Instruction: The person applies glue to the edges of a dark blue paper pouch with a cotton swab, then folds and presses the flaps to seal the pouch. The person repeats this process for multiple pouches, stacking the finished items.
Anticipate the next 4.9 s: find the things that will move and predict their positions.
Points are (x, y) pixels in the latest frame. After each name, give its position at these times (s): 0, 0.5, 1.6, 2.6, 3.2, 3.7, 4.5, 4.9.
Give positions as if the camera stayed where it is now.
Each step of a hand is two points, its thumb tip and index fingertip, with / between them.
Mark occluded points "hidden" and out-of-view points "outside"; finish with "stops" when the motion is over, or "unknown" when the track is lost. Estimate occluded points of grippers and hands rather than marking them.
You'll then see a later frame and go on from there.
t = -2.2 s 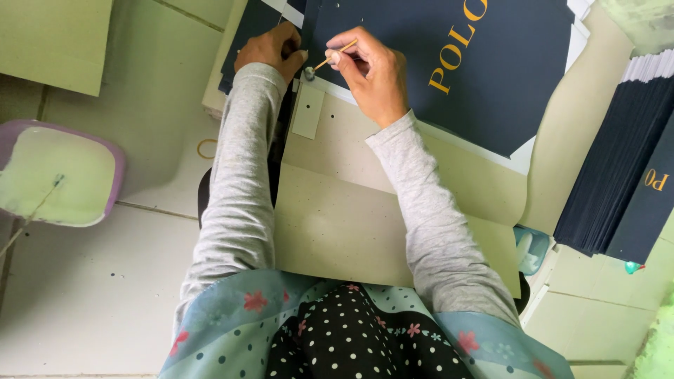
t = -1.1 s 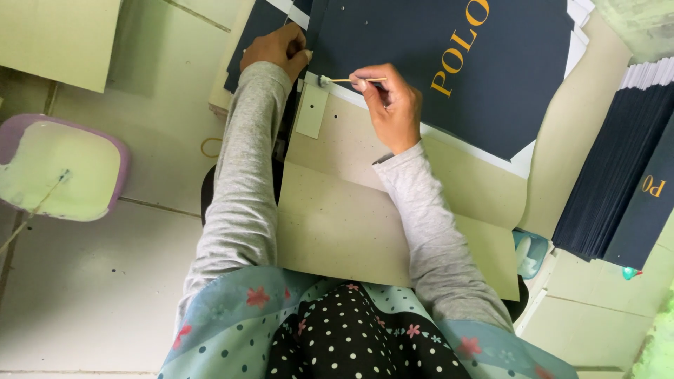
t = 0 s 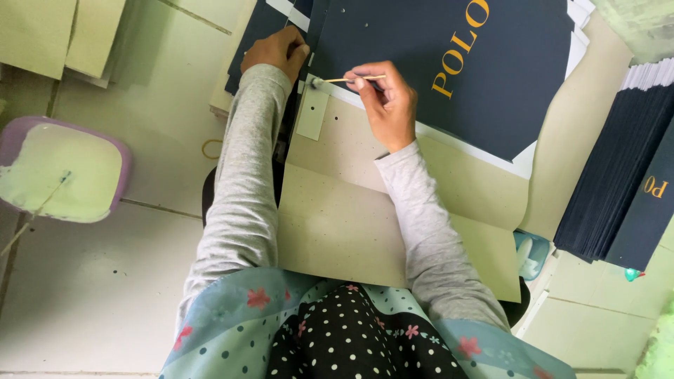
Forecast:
cotton swab with wooden stick: (349, 80) (356, 79) (373, 87) (364, 83) (375, 87) (405, 106) (410, 112) (360, 88)
right hand: (357, 83)/(359, 75) (362, 82)/(365, 72) (380, 89)/(381, 81) (372, 88)/(373, 80) (383, 92)/(385, 84) (416, 112)/(414, 105) (418, 116)/(412, 110) (368, 88)/(362, 85)

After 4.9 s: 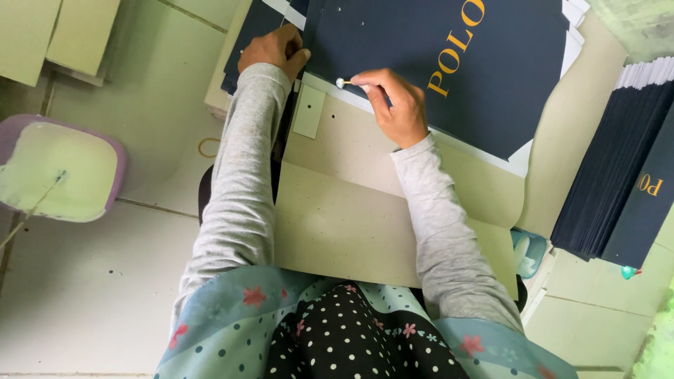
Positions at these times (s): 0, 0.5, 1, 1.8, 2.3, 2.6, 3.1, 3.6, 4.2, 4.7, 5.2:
cotton swab with wooden stick: (358, 83) (392, 102) (419, 113) (428, 122) (416, 112) (447, 123) (396, 92) (424, 115) (413, 109) (464, 135) (462, 140)
right hand: (367, 84)/(361, 80) (408, 106)/(399, 100) (424, 115)/(418, 110) (440, 126)/(437, 122) (423, 114)/(429, 108) (455, 125)/(460, 118) (402, 94)/(405, 86) (433, 118)/(439, 111) (422, 111)/(428, 105) (474, 138)/(480, 135) (471, 142)/(477, 138)

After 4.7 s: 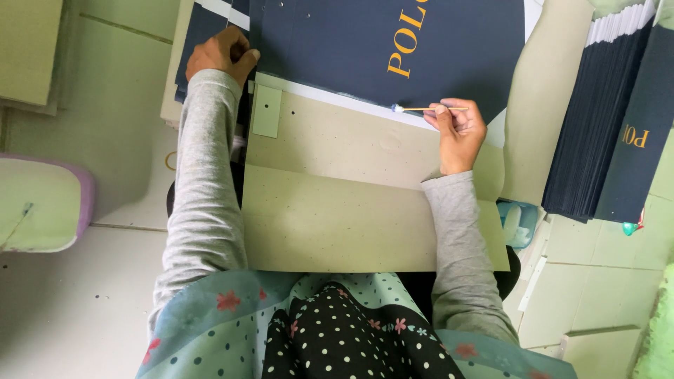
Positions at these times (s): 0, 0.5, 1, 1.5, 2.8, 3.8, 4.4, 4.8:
cotton swab with wooden stick: (429, 108) (430, 114) (505, 143) (489, 139) (536, 153) (561, 243) (541, 241) (514, 242)
left hand: (250, 57)/(244, 57) (251, 57)/(245, 56) (250, 64)/(244, 61) (249, 66)/(242, 63) (254, 69)/(247, 67) (233, 45)/(222, 43) (229, 52)/(229, 52) (234, 55)/(230, 52)
right hand: (438, 109)/(445, 105) (439, 115)/(444, 109) (514, 147)/(520, 142) (498, 142)/(505, 138) (542, 158)/(549, 152) (567, 245)/(571, 248) (556, 247)/(556, 250) (437, 281)/(444, 240)

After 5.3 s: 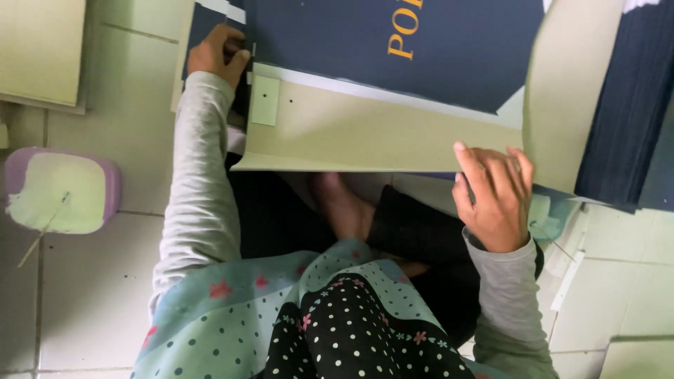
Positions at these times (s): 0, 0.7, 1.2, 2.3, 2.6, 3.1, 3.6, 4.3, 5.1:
dark blue POLO paper pouch: (392, 72) (408, 63) (423, 57) (422, 54) (425, 52) (427, 57) (428, 62) (421, 77) (420, 81)
left hand: (242, 58)/(239, 40) (243, 35)/(246, 12) outside outside (346, 18)/outside (349, 21)/outside (350, 24)/outside (348, 32)/outside (350, 30)/outside
right hand: (465, 171)/(460, 143) (381, 94)/(382, 69) (396, 67)/(398, 54) (341, 64)/(323, 44) (352, 75)/(343, 71) (371, 78)/(361, 77) (376, 116)/(371, 116) (343, 245)/(337, 235) (346, 252)/(335, 241)

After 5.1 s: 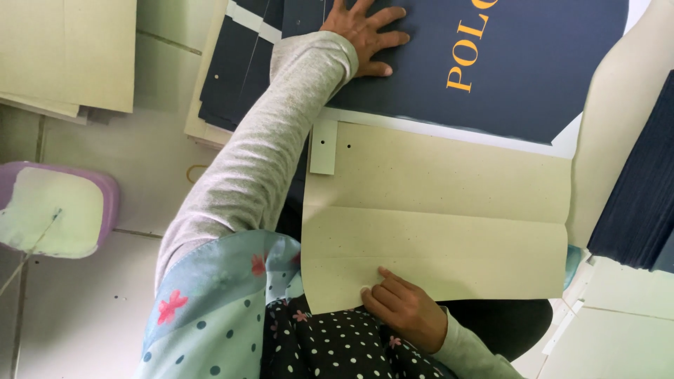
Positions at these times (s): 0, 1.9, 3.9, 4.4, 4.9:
dark blue POLO paper pouch: (451, 124) (455, 101) (452, 75) (458, 76) (461, 81)
left hand: (388, 68)/(404, 34) (399, 42)/outside unknown
right hand: (373, 308)/(363, 295) (433, 218)/(432, 206) (380, 101)/(368, 84) (383, 100)/(369, 84) (382, 112)/(373, 88)

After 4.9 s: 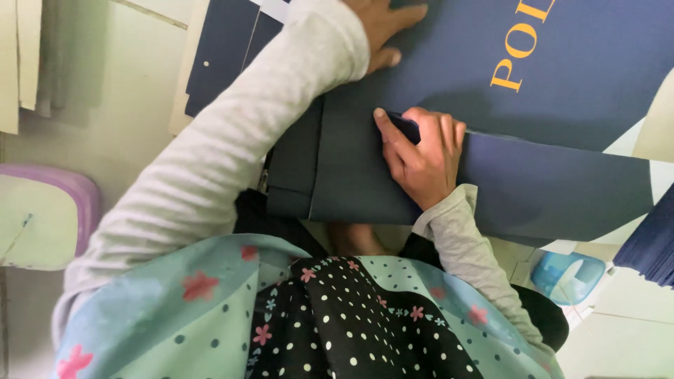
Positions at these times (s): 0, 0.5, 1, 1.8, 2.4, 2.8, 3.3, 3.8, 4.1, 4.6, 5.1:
dark blue POLO paper pouch: (482, 105) (486, 116) (486, 119) (478, 119) (481, 119) (480, 121) (472, 127) (454, 113) (453, 113) (444, 114) (435, 111)
right hand: (389, 134)/(379, 109) (427, 142)/(424, 125) (438, 144)/(435, 130) (434, 143)/(429, 130) (435, 149)/(426, 134) (492, 160)/(488, 143) (496, 162)/(495, 146) (485, 155)/(494, 141) (484, 157)/(494, 141) (527, 167)/(533, 155) (524, 161)/(536, 154)

